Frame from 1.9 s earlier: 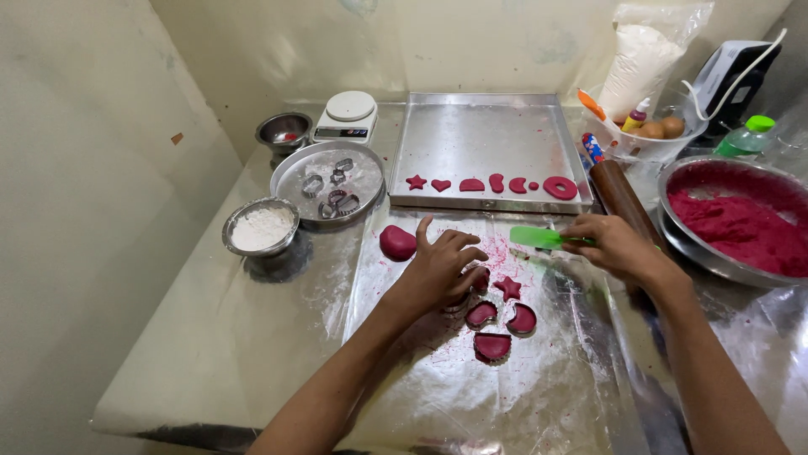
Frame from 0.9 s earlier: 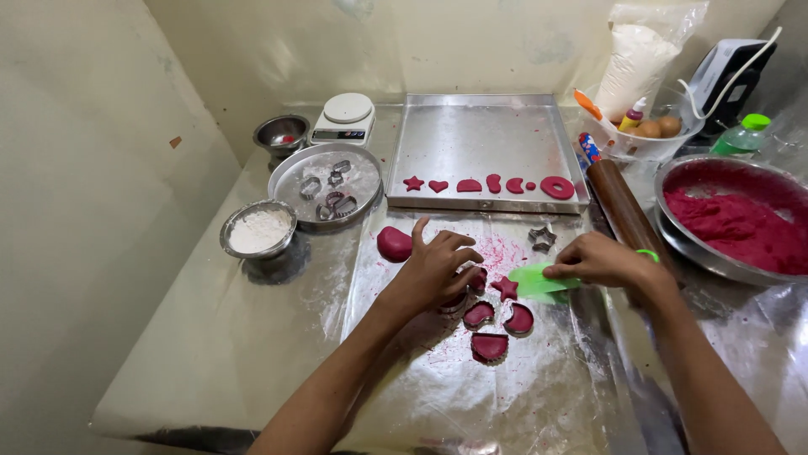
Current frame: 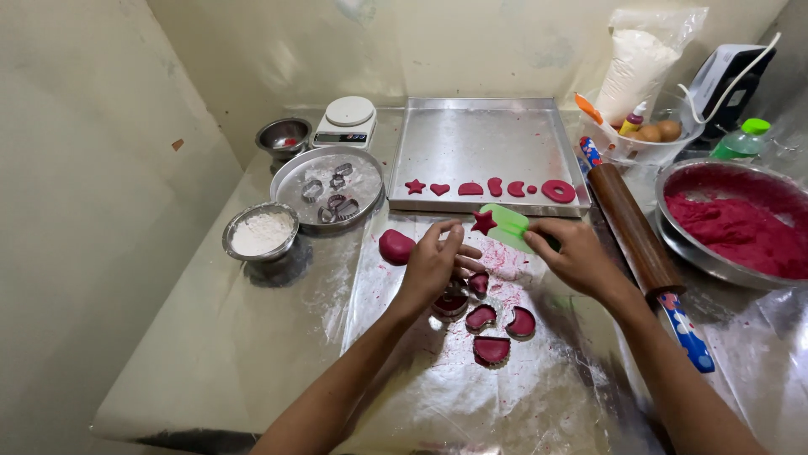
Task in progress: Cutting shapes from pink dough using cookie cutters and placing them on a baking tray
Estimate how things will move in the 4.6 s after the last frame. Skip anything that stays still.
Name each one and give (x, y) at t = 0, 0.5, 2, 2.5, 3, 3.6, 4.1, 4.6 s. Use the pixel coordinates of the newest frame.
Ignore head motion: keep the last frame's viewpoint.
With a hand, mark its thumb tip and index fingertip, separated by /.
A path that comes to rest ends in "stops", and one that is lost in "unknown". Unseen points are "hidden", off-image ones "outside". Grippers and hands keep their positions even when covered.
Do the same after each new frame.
green plastic spatula: (520, 230) (499, 232) (510, 230) (511, 230) (522, 223) (544, 302) stops
pink dough star: (484, 222) hidden hidden hidden (464, 228) (468, 240) (477, 241) (494, 233)
left hand: (460, 225)/(461, 224) (447, 219)/(474, 221) (456, 232)/(471, 217) (460, 233)/(472, 217) (465, 234)/(472, 218) (461, 227)/(473, 223) (472, 241)/(484, 227) (479, 244)/(492, 235)
right hand: (527, 233)/(520, 236) (518, 234)/(505, 226) (531, 227)/(512, 220) (533, 226)/(516, 219) (536, 223)/(524, 214) (531, 241)/(539, 245) (485, 261)/(475, 235) (501, 236)/(493, 227)

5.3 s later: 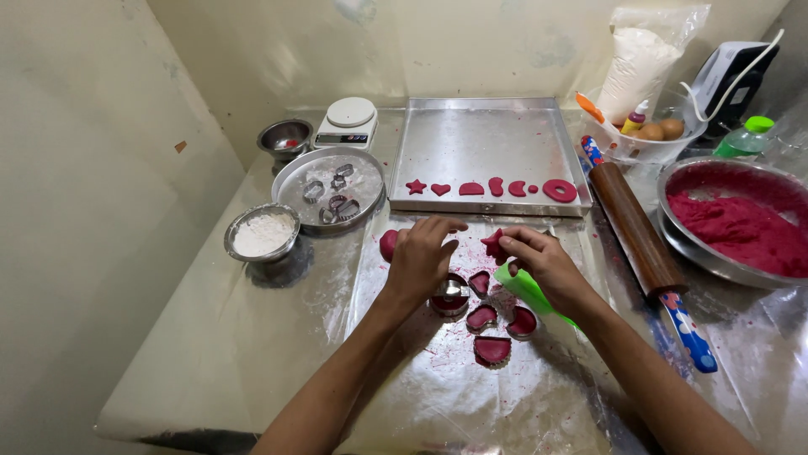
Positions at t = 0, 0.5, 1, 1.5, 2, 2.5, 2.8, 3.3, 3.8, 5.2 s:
pink dough star: (496, 245) (493, 248) (492, 250) (493, 251) (494, 263) (494, 251) stops
left hand: (455, 245)/(466, 229) (483, 248)/(480, 245) (482, 251)/(476, 248) (484, 257)/(481, 252) (486, 265)/(490, 252) (487, 259)/(485, 248) (487, 258)/(483, 248) (488, 257)/(487, 238) (486, 257)/(485, 238) (489, 254)/(481, 254)
right hand: (501, 241)/(489, 237) (496, 247)/(485, 247) (495, 248)/(485, 248) (494, 249)/(486, 248) (493, 273)/(486, 235) (496, 260)/(493, 230) stops

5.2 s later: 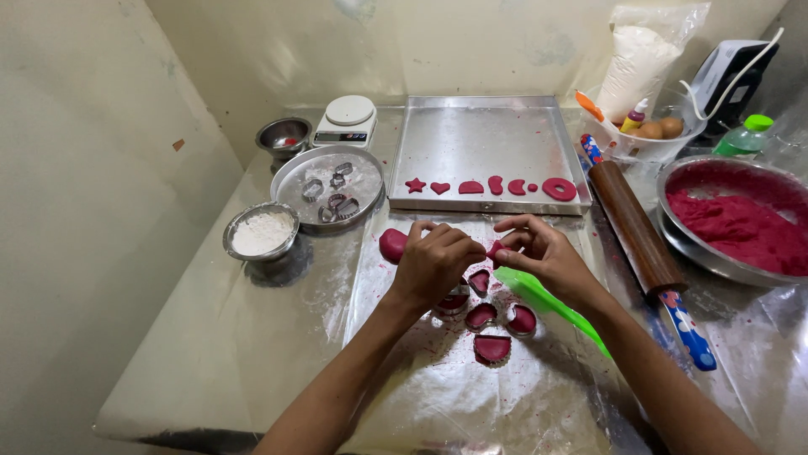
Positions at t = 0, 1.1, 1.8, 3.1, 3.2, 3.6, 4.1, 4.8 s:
pink dough star: (495, 252) (497, 249) (497, 248) (490, 248) (491, 249) (488, 251) (477, 224) (416, 173)
left hand: (489, 253)/(481, 253) (488, 253)/(484, 248) (485, 252)/(481, 249) (488, 249)/(488, 241) (489, 249)/(487, 238) (489, 258)/(478, 234) (437, 223)/(435, 211) (414, 224)/(410, 224)
right hand: (495, 259)/(494, 228) (499, 260)/(498, 221) (495, 257)/(499, 221) (497, 253)/(501, 219) (496, 248)/(498, 222) (494, 248)/(489, 244) (473, 229)/(474, 218) (415, 178)/(414, 169)

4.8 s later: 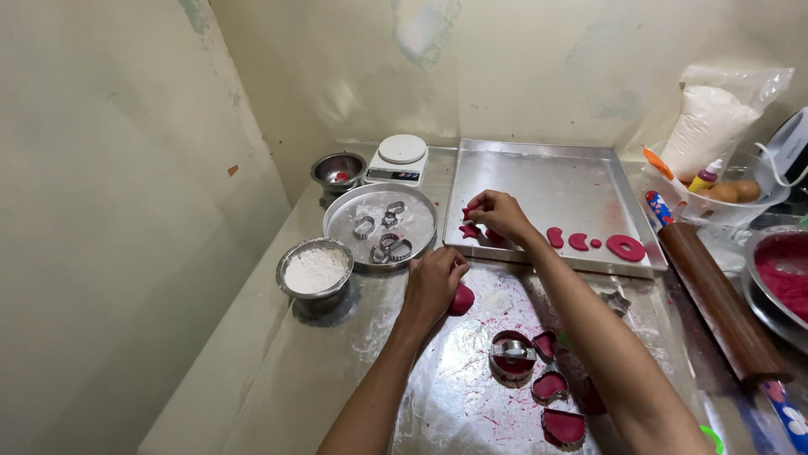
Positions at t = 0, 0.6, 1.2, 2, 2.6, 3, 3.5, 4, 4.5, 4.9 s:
heart-shaped metal cookie cutter: (544, 345) (544, 345) (544, 345) (544, 345) (543, 338) (548, 337) (551, 334) (587, 298) stops
left hand: (469, 267)/(464, 266) (469, 263)/(464, 262) (471, 263)/(465, 263) (472, 277)/(458, 279) (484, 280)/(469, 281) (487, 278)/(478, 277) (494, 281)/(486, 280) (500, 285)/(495, 283) (499, 287)/(494, 284) (497, 292)/(493, 285)
right hand: (469, 218)/(467, 208) (468, 213)/(467, 205) (467, 213)/(467, 205) (522, 275)/(523, 265) (544, 352)/(547, 324) (544, 351)/(546, 323) (545, 343)/(546, 316) (583, 309)/(584, 282) (624, 310)/(607, 296) (611, 326)/(603, 316)

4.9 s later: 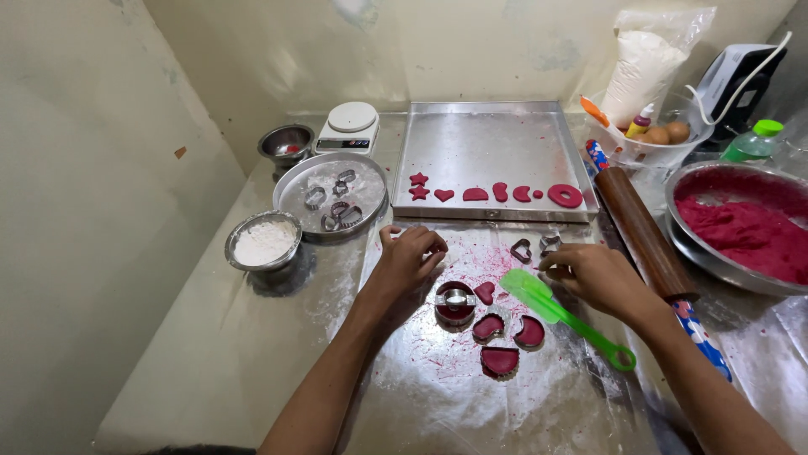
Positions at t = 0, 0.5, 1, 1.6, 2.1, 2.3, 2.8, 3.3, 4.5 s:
left hand: (444, 256)/(440, 249) (442, 246)/(438, 242) (498, 269)/(493, 260) (502, 269)/(496, 264) (426, 243)/(423, 240) (406, 245)/(403, 242) (406, 266)/(403, 251) (407, 269)/(406, 253) (395, 265)/(411, 258)
right hand: (549, 276)/(543, 268) (536, 272)/(539, 266) (505, 271)/(500, 270) (505, 270)/(500, 270) (524, 250)/(513, 250) (527, 247)/(516, 250) (529, 246)/(519, 248) (529, 247)/(519, 249) (526, 253)/(520, 254)

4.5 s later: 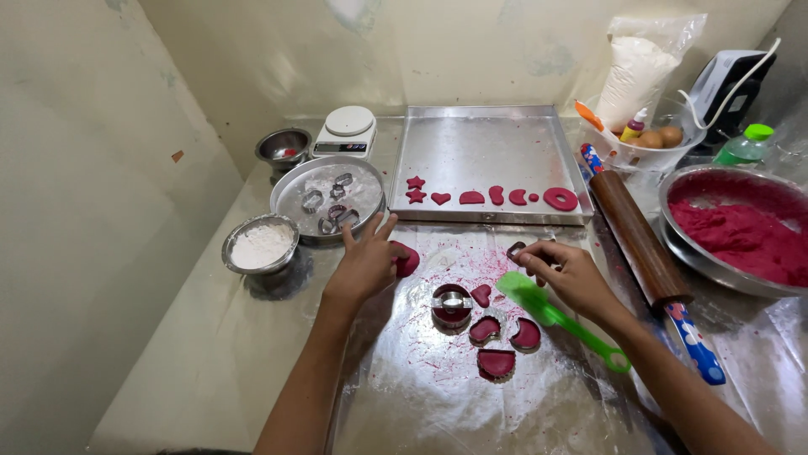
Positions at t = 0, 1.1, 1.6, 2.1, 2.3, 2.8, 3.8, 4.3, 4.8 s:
green plastic spatula: (555, 316) (555, 317) (557, 310) (553, 285) (556, 296) (541, 297) (529, 297) (528, 254) (514, 247)
pink dough heart: (481, 294) (481, 294) (481, 294) (481, 294) (481, 294) (481, 294) (480, 295) (482, 237) (458, 238)
left hand: (392, 268)/(407, 261) (390, 261)/(410, 269) (385, 263)/(404, 265) (385, 264)/(396, 270) (386, 263)/(395, 269) (391, 264)/(400, 255) (395, 264)/(405, 254) (448, 238)/(446, 231) (438, 225)/(475, 241)
right hand: (521, 256)/(515, 257) (557, 327)/(579, 318) (567, 317)/(577, 307) (563, 284)/(570, 297) (557, 290)/(591, 298) (544, 287)/(563, 303) (524, 288)/(543, 306) (533, 252)/(532, 257) (534, 251)/(518, 241)

